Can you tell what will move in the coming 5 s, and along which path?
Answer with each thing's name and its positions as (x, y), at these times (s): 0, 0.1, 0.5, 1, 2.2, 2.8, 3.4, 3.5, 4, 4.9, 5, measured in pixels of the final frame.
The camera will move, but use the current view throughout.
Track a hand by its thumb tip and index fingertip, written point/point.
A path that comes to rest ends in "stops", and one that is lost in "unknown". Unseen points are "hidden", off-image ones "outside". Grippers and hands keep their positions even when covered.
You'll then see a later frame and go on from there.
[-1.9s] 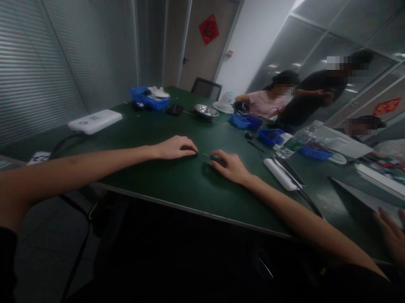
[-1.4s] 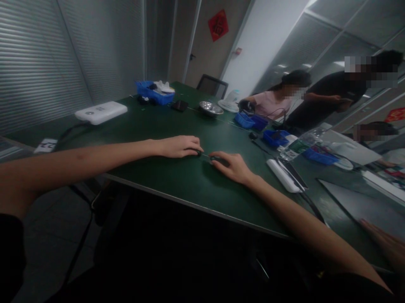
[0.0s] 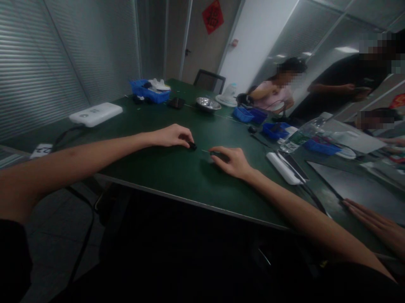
small black plastic part: (193, 146) (183, 134) (147, 113) (148, 114) (153, 114) (195, 152) (197, 155) stops
left hand: (189, 147)/(193, 144) (179, 136)/(184, 134) (142, 113)/(147, 111) (145, 106)/(147, 103) (154, 116)/(154, 114) (193, 153)/(198, 151) (194, 155)/(201, 154) (194, 155)/(201, 154) (194, 155)/(201, 154) (196, 157)/(205, 154) (196, 156)/(207, 149)

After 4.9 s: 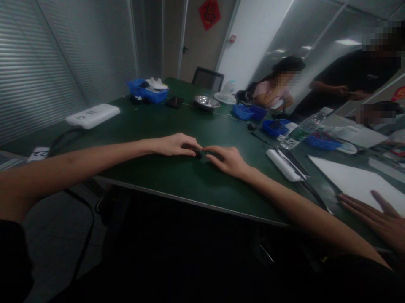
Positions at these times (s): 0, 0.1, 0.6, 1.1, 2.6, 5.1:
small black plastic part: (198, 154) (198, 154) (197, 152) (184, 132) (140, 110) (146, 115)
left hand: (195, 156)/(204, 153) (195, 155)/(206, 148) (195, 154)/(200, 152) (182, 134)/(185, 132) (139, 115)/(138, 110) (182, 176)/(168, 187)
right hand: (209, 158)/(204, 151) (210, 156)/(206, 149) (214, 149)/(212, 145) (213, 150)/(211, 146) (212, 152)/(210, 148) (212, 153)/(210, 149)

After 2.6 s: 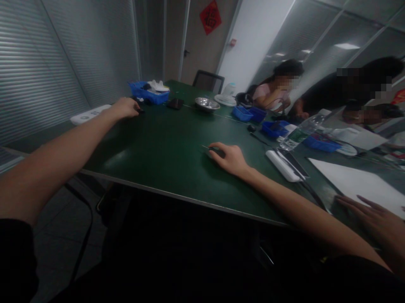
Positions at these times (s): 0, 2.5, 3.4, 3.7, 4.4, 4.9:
small black plastic part: (141, 111) (147, 116) stops
left hand: (141, 116)/(140, 111) (182, 175)/(168, 185) (138, 117)/(133, 114) (151, 112)/(144, 108) (154, 116)/(150, 113) (152, 116)/(147, 113)

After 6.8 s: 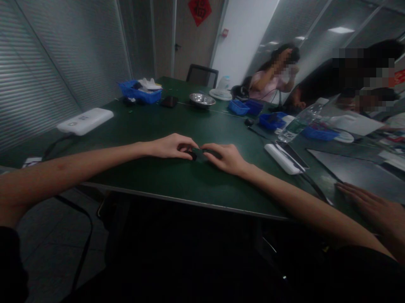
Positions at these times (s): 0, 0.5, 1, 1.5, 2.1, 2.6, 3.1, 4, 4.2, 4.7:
small dark-handled screwdriver: (211, 152) (218, 143) (218, 144) (216, 144) (216, 145) (215, 145) (215, 145) (212, 150) stops
small black plastic part: (192, 157) (193, 149) (194, 140) (130, 109) (131, 109) hidden hidden (194, 148) (194, 149) (197, 151)
left hand: (191, 160)/(198, 152) (194, 153)/(194, 149) (195, 142)/(197, 139) (141, 112)/(133, 106) (140, 110)/(133, 109) (133, 111)/(129, 108) unknown
right hand: (207, 156)/(201, 149) (213, 143)/(212, 141) (213, 145)/(211, 142) (212, 146)/(211, 143) (212, 147)/(210, 143) (211, 147)/(210, 144) (211, 147)/(210, 144) (209, 153)/(205, 149) (209, 155)/(205, 150) (208, 156)/(203, 150)

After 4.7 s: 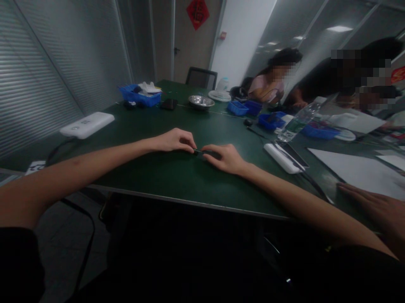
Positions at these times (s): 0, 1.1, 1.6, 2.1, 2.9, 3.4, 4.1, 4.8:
small dark-handled screwdriver: (209, 153) (209, 153) (214, 146) stops
small black plastic part: (196, 152) (197, 155) (195, 155) (197, 164) (200, 155) (201, 150) (142, 114) (143, 115)
left hand: (193, 153)/(196, 151) (197, 155)/(198, 155) (193, 158)/(200, 151) (192, 166)/(197, 164) (137, 114)/(133, 109) (197, 151)/(205, 150) (141, 118)/(141, 112) (136, 114)/(133, 111)
right hand: (206, 157)/(201, 151) (204, 157)/(199, 151) (209, 147)/(207, 145) stops

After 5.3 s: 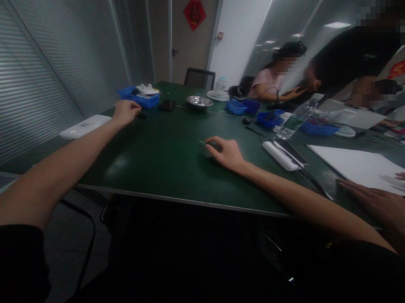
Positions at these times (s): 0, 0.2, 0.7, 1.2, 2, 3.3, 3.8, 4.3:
small black plastic part: (142, 116) (142, 116) (142, 116) (141, 116) (141, 116) (142, 115) (144, 114) (195, 148)
left hand: (143, 109)/(141, 108) (143, 110)/(141, 109) (142, 113)/(143, 112) (140, 117)/(143, 114) (141, 116)/(143, 112) (140, 115)/(140, 113) (145, 116)/(149, 114) (193, 147)/(201, 139)

